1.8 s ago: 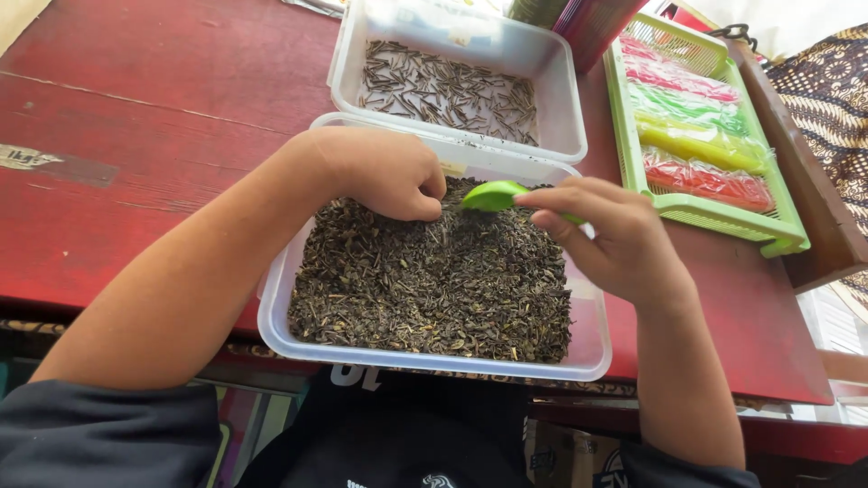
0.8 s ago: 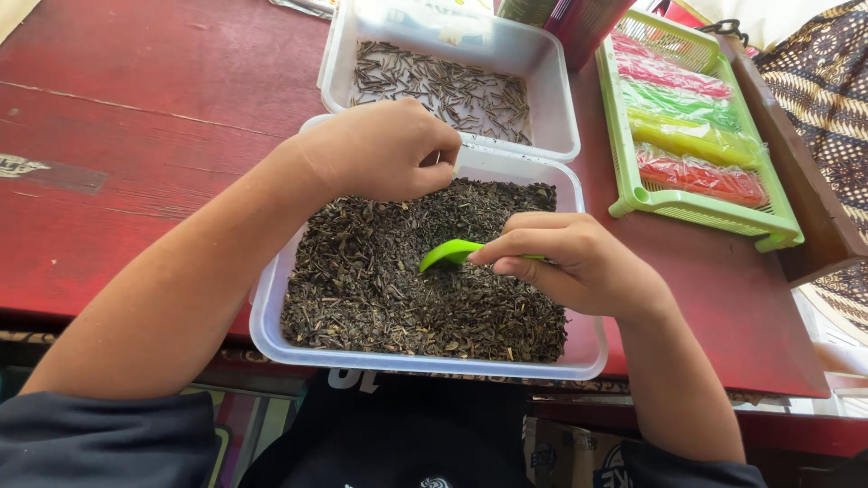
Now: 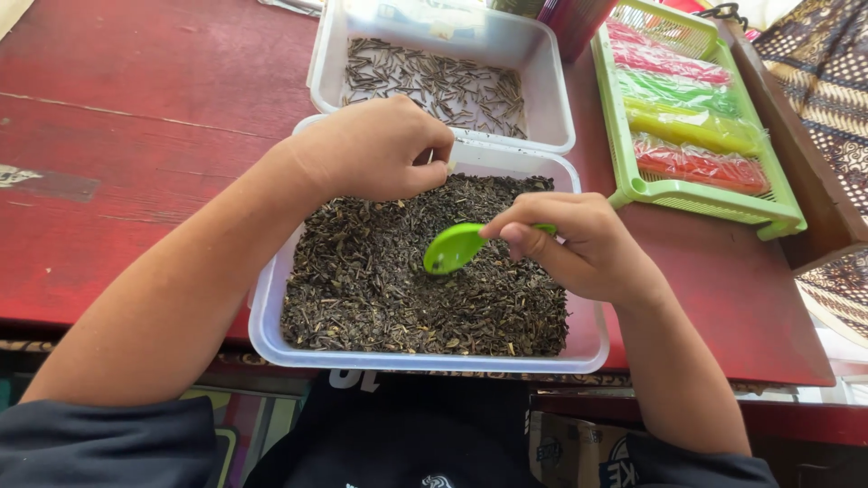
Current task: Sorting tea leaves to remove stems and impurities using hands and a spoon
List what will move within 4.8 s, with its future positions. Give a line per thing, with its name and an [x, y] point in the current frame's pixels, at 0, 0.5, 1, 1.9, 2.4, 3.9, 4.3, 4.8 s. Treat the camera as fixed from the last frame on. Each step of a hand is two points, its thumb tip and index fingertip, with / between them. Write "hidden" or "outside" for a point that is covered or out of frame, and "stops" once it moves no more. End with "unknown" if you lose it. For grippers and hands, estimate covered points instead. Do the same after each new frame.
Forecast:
green plastic spoon: [477, 236] [470, 253] [474, 225] [469, 239] [477, 243] [380, 228] [476, 213] [502, 261]
left hand: [448, 165]/[427, 176] [445, 165]/[426, 178] [437, 171]/[426, 175] [435, 172]/[426, 177] [436, 170]/[427, 176] [442, 99]/[416, 118] [447, 103]/[425, 121] [450, 112]/[426, 127]
right hand: [506, 228]/[489, 243] [495, 236]/[479, 254] [499, 205]/[482, 219] [495, 224]/[480, 234] [517, 220]/[492, 231] [387, 215]/[393, 242] [495, 196]/[497, 224] [525, 248]/[520, 270]

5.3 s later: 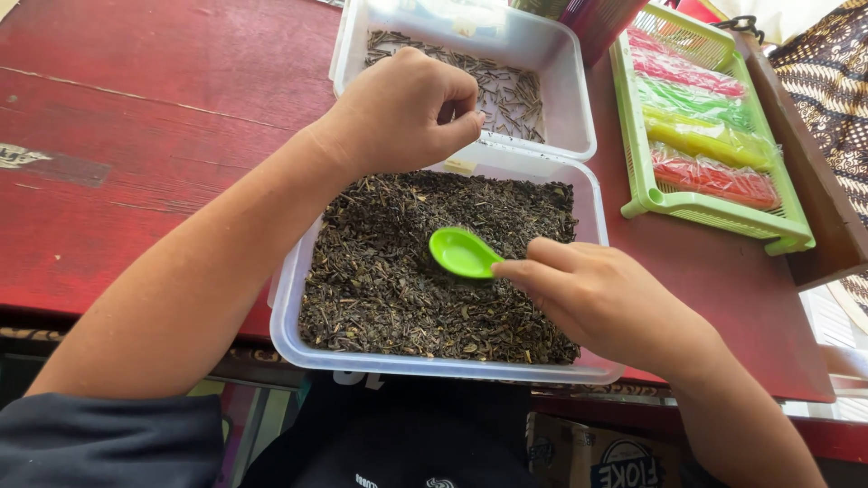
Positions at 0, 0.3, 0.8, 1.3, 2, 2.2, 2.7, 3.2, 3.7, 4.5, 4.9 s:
green plastic spoon: [492, 264] [494, 262] [485, 273] [486, 269] [483, 272] [481, 275] [481, 276] [477, 274] [484, 276] stops
left hand: [476, 117]/[445, 132] [475, 117]/[443, 132] [475, 116]/[441, 133] [475, 119]/[443, 132] [473, 126]/[444, 137] [472, 123]/[441, 136] [471, 125]/[442, 138] [465, 130]/[448, 141] [467, 135]/[447, 143] [476, 130]/[451, 148] [476, 139]/[443, 146]
right hand: [526, 287]/[495, 272] [526, 289]/[495, 268] [522, 295]/[490, 282] [524, 295]/[485, 275] [519, 293]/[486, 278] [512, 300]/[481, 285] [511, 301]/[476, 282] [512, 303]/[476, 282] [521, 254]/[494, 238] [483, 223]/[478, 212] [487, 221]/[479, 221]

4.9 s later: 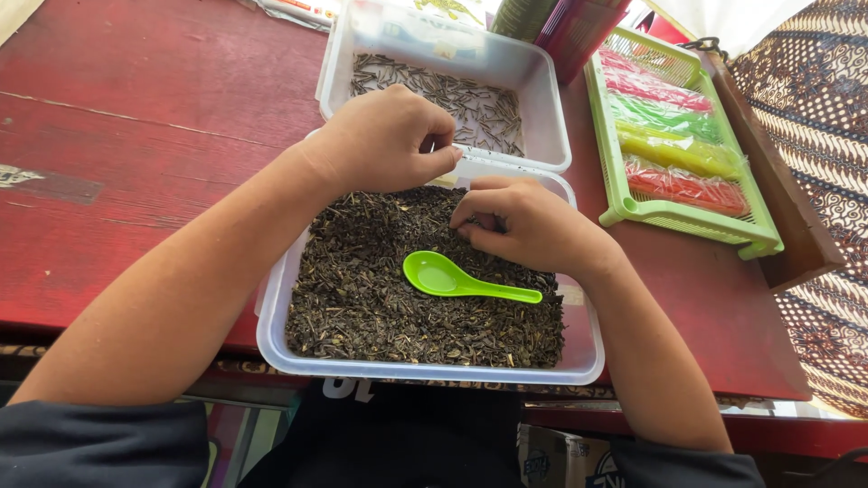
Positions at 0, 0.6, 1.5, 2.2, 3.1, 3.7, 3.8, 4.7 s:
left hand: [452, 155]/[422, 162] [457, 162]/[437, 181] [442, 220]/[451, 222] [448, 213]/[453, 208] [460, 197]/[451, 201] [461, 206]/[443, 215] [459, 205]/[445, 215] [452, 204]/[444, 213]
right hand: [465, 232]/[457, 231] [473, 220]/[476, 210] [475, 215]/[477, 207] [469, 223]/[479, 212] [472, 202]/[476, 203] [465, 214]/[467, 213] [465, 215]/[469, 216] [474, 208]/[474, 215]

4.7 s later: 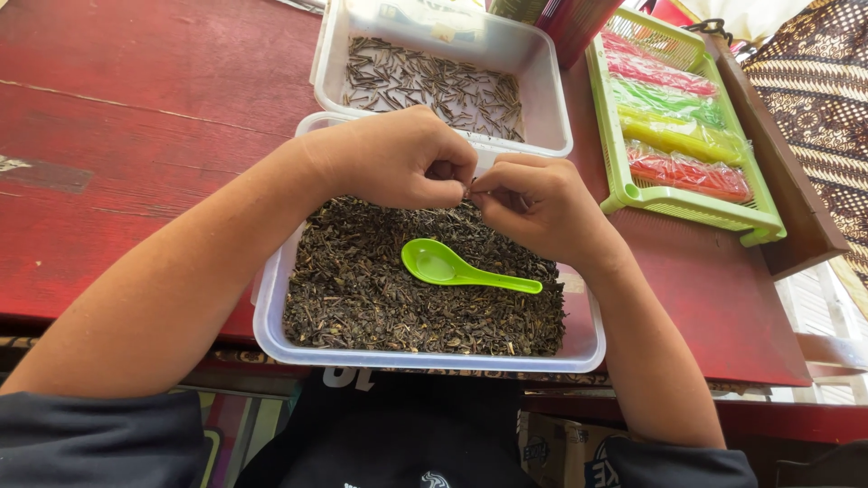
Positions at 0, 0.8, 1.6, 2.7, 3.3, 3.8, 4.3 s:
short brown tea stem: [469, 186] hidden [435, 262] stops
left hand: [453, 190]/[446, 200] [454, 176]/[445, 185] [430, 206]/[434, 212] [377, 165]/[360, 167] [339, 185]/[328, 171] [335, 194]/[323, 175] [342, 205]/[340, 179]

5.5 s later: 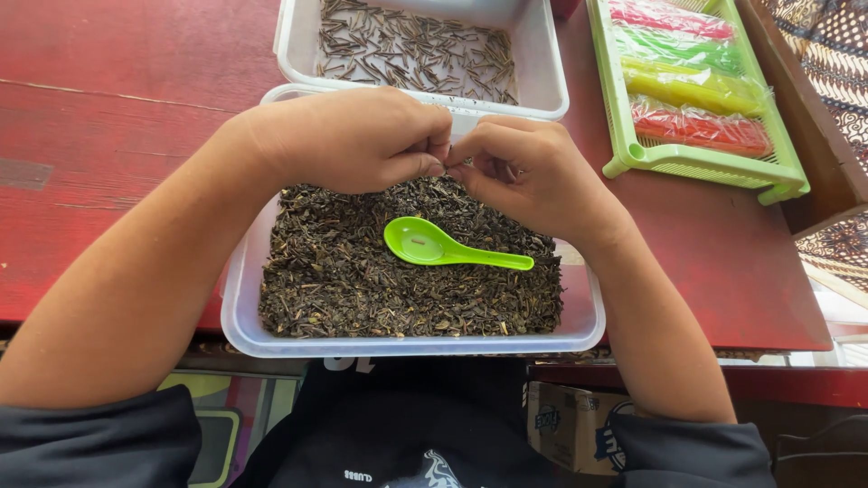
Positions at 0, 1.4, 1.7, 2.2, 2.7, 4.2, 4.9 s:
left hand: [432, 170]/[427, 165] [436, 158]/[418, 160] [430, 159]/[417, 160] [437, 161]/[430, 179] [444, 150]/[432, 174] [440, 160]/[436, 176] [440, 162]/[437, 179]
right hand: [453, 169]/[452, 168] [467, 158]/[471, 152] [465, 160]/[469, 152] stops

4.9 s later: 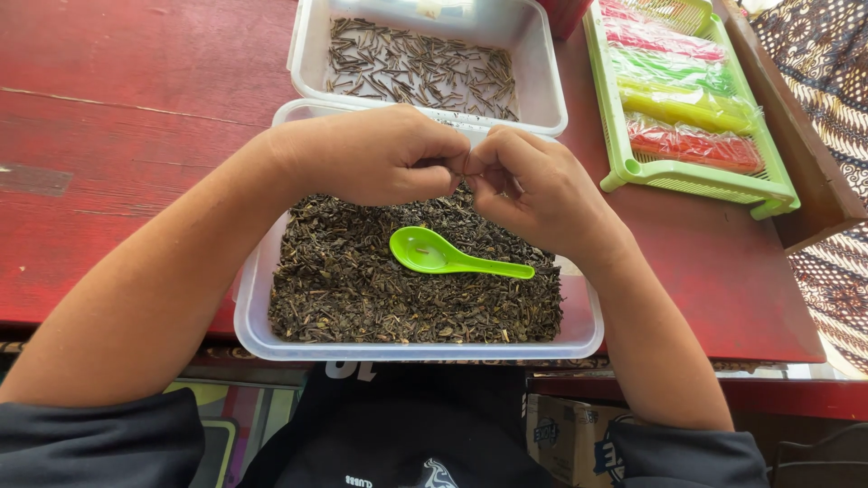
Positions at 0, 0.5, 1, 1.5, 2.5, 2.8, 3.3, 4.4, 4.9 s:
thin brown tea stem: hidden hidden hidden hidden [455, 192] [415, 244] [411, 257] stops
left hand: [448, 176]/[444, 191] [448, 180]/[437, 198] [442, 173]/[443, 202] [445, 182]/[441, 203] [423, 215]/[420, 227] [422, 227]/[421, 236] [424, 224]/[424, 231] [433, 206]/[422, 214] [436, 204]/[427, 212]
right hand: [470, 177]/[474, 173] [463, 184]/[469, 182] [463, 187]/[469, 183] [464, 189]/[469, 184] [463, 192]/[467, 194] [469, 188]/[471, 188] [473, 228]/[478, 231] [460, 238]/[466, 235] [462, 211]/[468, 206]

